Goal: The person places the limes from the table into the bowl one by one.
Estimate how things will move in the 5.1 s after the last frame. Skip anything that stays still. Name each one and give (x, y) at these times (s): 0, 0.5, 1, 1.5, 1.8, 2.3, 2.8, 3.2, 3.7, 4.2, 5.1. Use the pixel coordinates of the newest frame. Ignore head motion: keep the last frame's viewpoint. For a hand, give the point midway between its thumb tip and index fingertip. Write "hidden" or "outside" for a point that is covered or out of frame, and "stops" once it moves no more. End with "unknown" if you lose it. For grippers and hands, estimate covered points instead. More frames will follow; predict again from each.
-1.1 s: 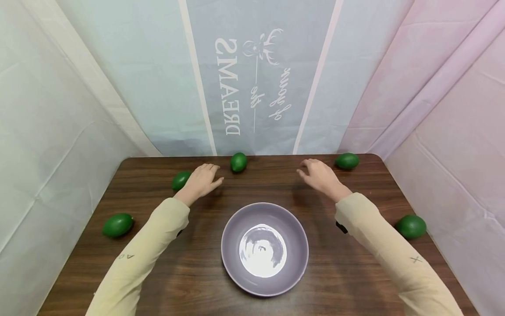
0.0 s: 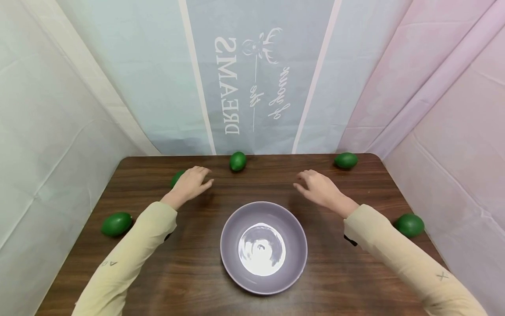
left hand: (214, 177) (208, 177) (203, 175) (201, 174) (198, 174) (195, 174) (193, 173) (192, 173) stops
right hand: (300, 183) (299, 186) (298, 187) (297, 190) (296, 192) (293, 195) (291, 200) (290, 202) (290, 205) (289, 208) (288, 209)

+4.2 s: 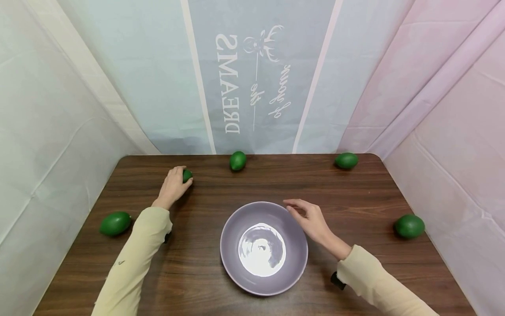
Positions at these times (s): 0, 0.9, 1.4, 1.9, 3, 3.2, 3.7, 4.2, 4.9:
green lime: (182, 179) (182, 178) (183, 178) (183, 178) (184, 179) (186, 179) (187, 180) (189, 182) (195, 184)
left hand: (190, 172) (189, 173) (188, 173) (188, 173) (190, 174) (192, 175) (193, 177) (196, 179) (202, 181)

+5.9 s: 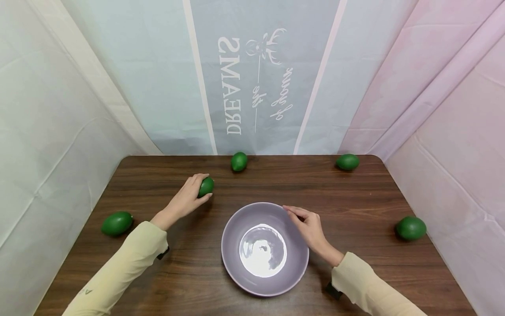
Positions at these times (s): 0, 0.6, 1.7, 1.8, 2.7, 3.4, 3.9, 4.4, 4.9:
green lime: (204, 188) (208, 189) (216, 193) (217, 193) (226, 198) (234, 205) (240, 210) (244, 215) (247, 219)
left hand: (212, 185) (216, 186) (225, 191) (226, 191) (236, 197) (244, 204) (250, 210) (255, 215) (258, 220)

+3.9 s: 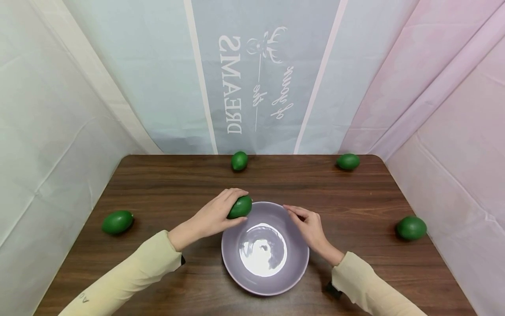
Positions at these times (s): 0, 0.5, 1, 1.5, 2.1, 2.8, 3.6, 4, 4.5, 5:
green lime: (240, 208) (244, 213) (247, 217) (250, 222) (251, 226) (256, 232) (255, 243) (248, 259) stops
left hand: (250, 208) (255, 214) (258, 219) (261, 224) (261, 230) (262, 234) (263, 225) (256, 217) (245, 211) (234, 209)

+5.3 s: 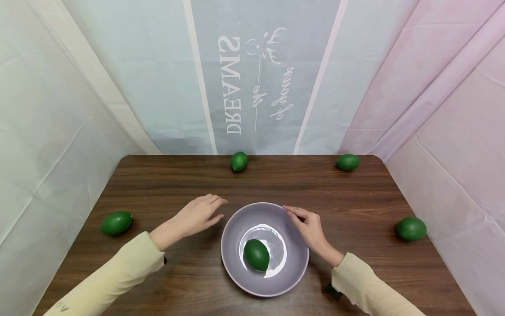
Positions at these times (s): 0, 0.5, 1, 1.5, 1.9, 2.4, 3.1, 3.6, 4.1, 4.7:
left hand: (227, 210) (219, 209) (211, 209) (205, 209) (201, 208) (193, 207) (181, 206) (173, 205) (167, 206) (159, 205)

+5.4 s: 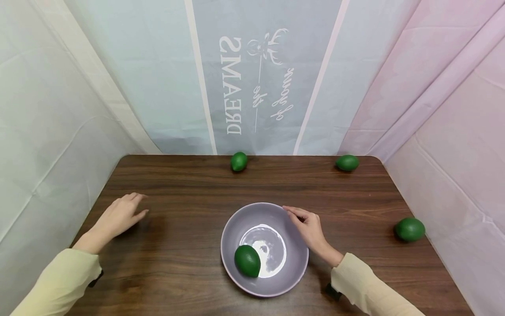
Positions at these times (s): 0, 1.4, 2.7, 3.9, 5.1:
green lime: (116, 223) (116, 223) (118, 221) (119, 220) (139, 215)
left hand: (146, 205) (130, 213) (128, 218) (128, 219) (149, 215)

